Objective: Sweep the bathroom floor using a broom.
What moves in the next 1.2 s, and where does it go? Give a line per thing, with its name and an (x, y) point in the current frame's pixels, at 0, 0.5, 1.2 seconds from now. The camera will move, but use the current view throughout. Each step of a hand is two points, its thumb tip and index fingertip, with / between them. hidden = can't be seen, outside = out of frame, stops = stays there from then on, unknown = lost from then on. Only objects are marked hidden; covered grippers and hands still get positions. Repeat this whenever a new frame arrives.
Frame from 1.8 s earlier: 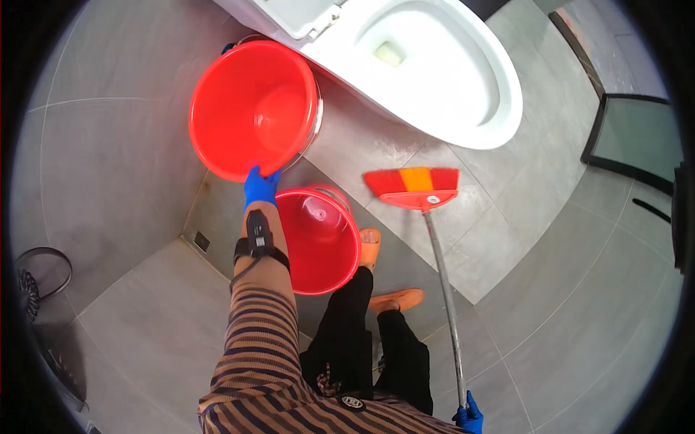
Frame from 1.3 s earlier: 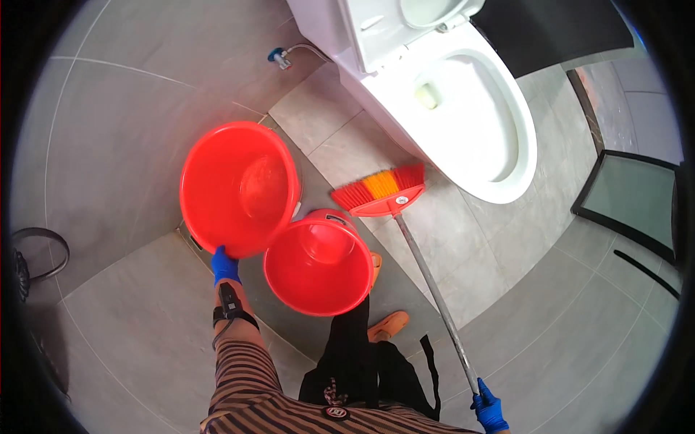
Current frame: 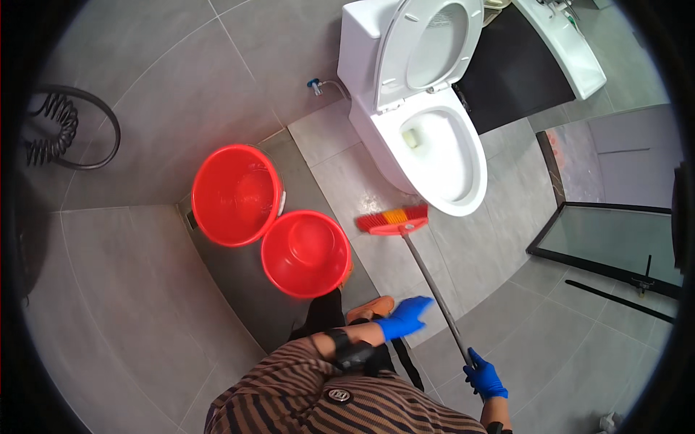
red broom with metal handle: (431, 284) (418, 275) (425, 238)
left hand: (423, 322)/(433, 299) (410, 259)/(411, 260) (404, 216)/(412, 213)
right hand: (465, 369)/(471, 352) (504, 415)/(516, 396) (517, 386)/(527, 364)

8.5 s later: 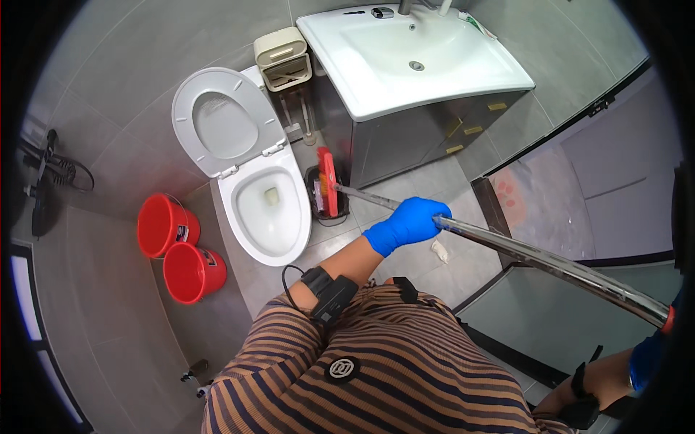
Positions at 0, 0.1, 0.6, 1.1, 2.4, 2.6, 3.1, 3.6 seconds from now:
red broom with metal handle: (462, 229) (465, 235) (471, 271) (434, 296) (461, 234) (443, 192) (347, 67) (272, 26)
small trash bin with black liner: (327, 196) (331, 205) (332, 274) (304, 321) (236, 325) stops
left hand: (440, 222)/(445, 216) (445, 232)/(452, 226) (458, 281)/(463, 274) (396, 304)/(395, 300) (438, 232)/(442, 221) (409, 198)/(410, 187) (336, 118)/(333, 109) (288, 80)/(284, 79)

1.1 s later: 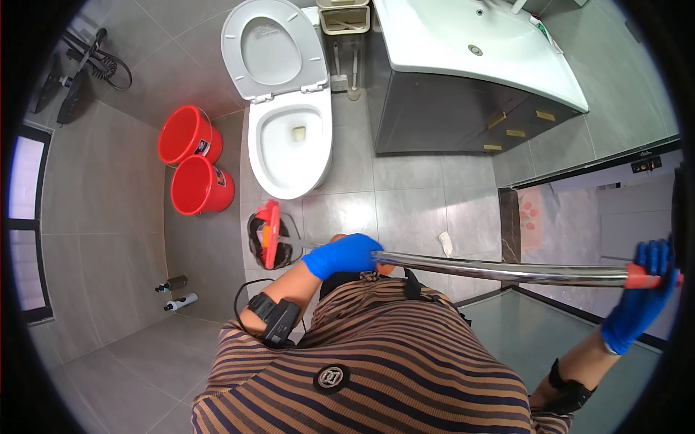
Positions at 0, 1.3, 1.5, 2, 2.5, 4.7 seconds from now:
red broom with metal handle: (418, 261) (469, 207) (459, 150) (393, 10) outside outside
small trash bin with black liner: (273, 239) (224, 251) stops
left hand: (378, 266)/(380, 262) (447, 208)/(455, 198) (427, 163)/(431, 152) (377, 68)/(376, 59) (341, 26)/(338, 25) (361, 42)/(364, 36)

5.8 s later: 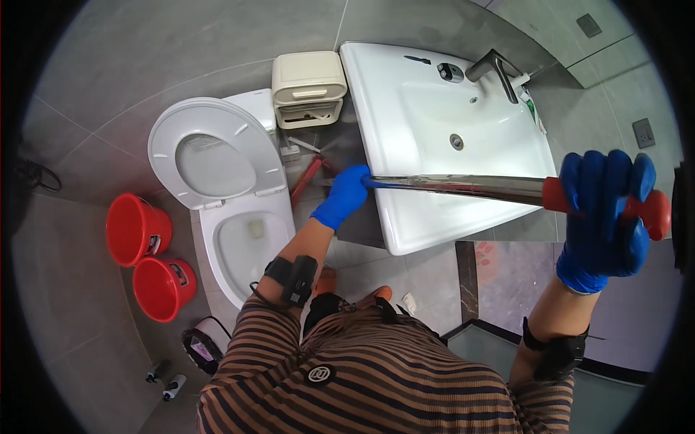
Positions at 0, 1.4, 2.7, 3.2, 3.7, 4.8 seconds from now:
red broom with metal handle: (402, 183) (382, 156) (386, 181) (380, 185) (355, 194) (383, 359)
white toilet brush: (308, 148) hidden (307, 179) (299, 192) (299, 192) hidden
left hand: (359, 182)/(369, 176) (355, 163)/(359, 156) (364, 182)/(366, 177) (358, 184)/(364, 179) (335, 178)/(337, 175) (358, 310)/(367, 308)
right hand: (632, 229)/(631, 202) (603, 126)/(603, 117) (622, 245)/(626, 233) (612, 205)/(622, 147) (520, 306)/(543, 302) outside

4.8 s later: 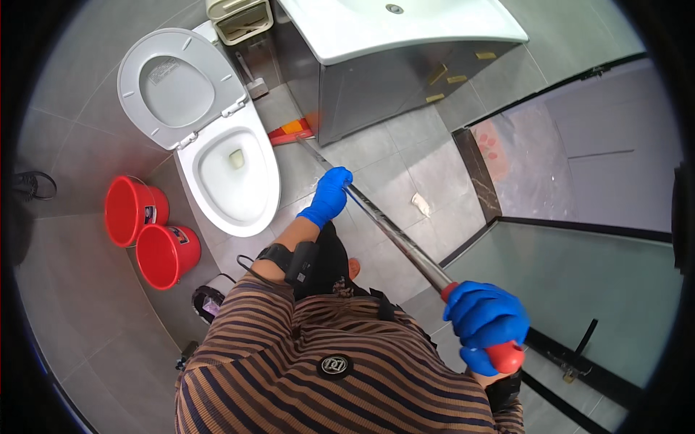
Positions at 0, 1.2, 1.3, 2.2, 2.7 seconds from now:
red broom with metal handle: (364, 203) (390, 224) (391, 230) (416, 278) (378, 236)
white toilet brush: hidden (317, 158) (319, 159) (344, 171) (344, 171)
left hand: (341, 186)/(349, 180) (356, 200)/(361, 200) (363, 209)/(366, 209) (385, 264)/(396, 262) (351, 218)/(353, 217)
right hand: (464, 346)/(476, 345) (493, 343)/(494, 340) (496, 345)/(496, 343) (531, 400)/(533, 397) (484, 350)/(486, 350)

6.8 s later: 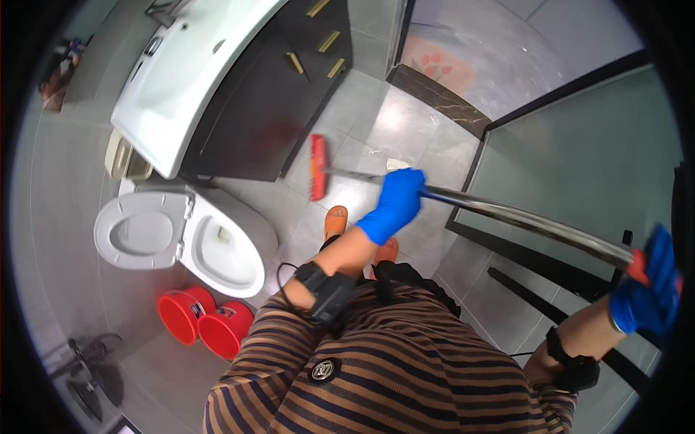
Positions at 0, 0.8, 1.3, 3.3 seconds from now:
red broom with metal handle: (434, 193) (385, 203) (342, 187) (329, 225)
left hand: (413, 188)/(418, 185) (395, 235)/(396, 234) (353, 207)/(352, 205) (369, 276)/(366, 278)
right hand: (658, 259)/(665, 228) (447, 384)/(457, 375) (387, 306)/(389, 304) (407, 380)/(408, 386)

